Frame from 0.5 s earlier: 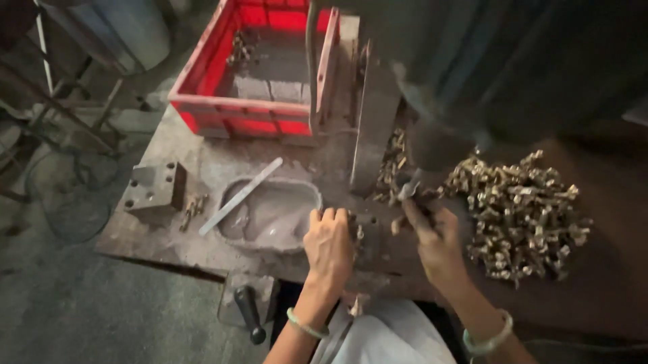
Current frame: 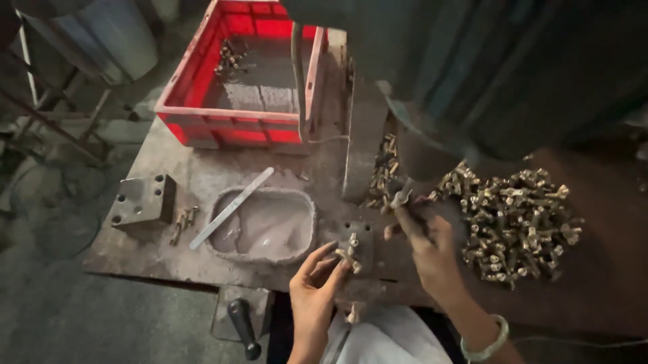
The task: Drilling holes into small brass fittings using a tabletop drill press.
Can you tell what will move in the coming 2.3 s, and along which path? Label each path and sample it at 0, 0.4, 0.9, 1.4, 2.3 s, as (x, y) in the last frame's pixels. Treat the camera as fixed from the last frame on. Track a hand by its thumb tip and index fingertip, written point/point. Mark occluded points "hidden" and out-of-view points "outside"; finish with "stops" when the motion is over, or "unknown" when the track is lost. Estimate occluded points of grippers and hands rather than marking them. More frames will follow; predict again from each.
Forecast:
small brass fitting: (349, 255) (353, 238) (358, 210) hidden hidden
dark-handled metal pliers: (410, 215) (415, 221) (415, 224) (408, 232) hidden
left hand: (343, 265)/(334, 243) (353, 250)/(342, 227) (348, 226)/(347, 194) (344, 239)/(350, 219) (376, 280)/(379, 255)
right hand: (400, 211)/(391, 208) (402, 215)/(394, 211) (403, 231)/(397, 223) (404, 252)/(400, 240) (586, 256)/(632, 278)

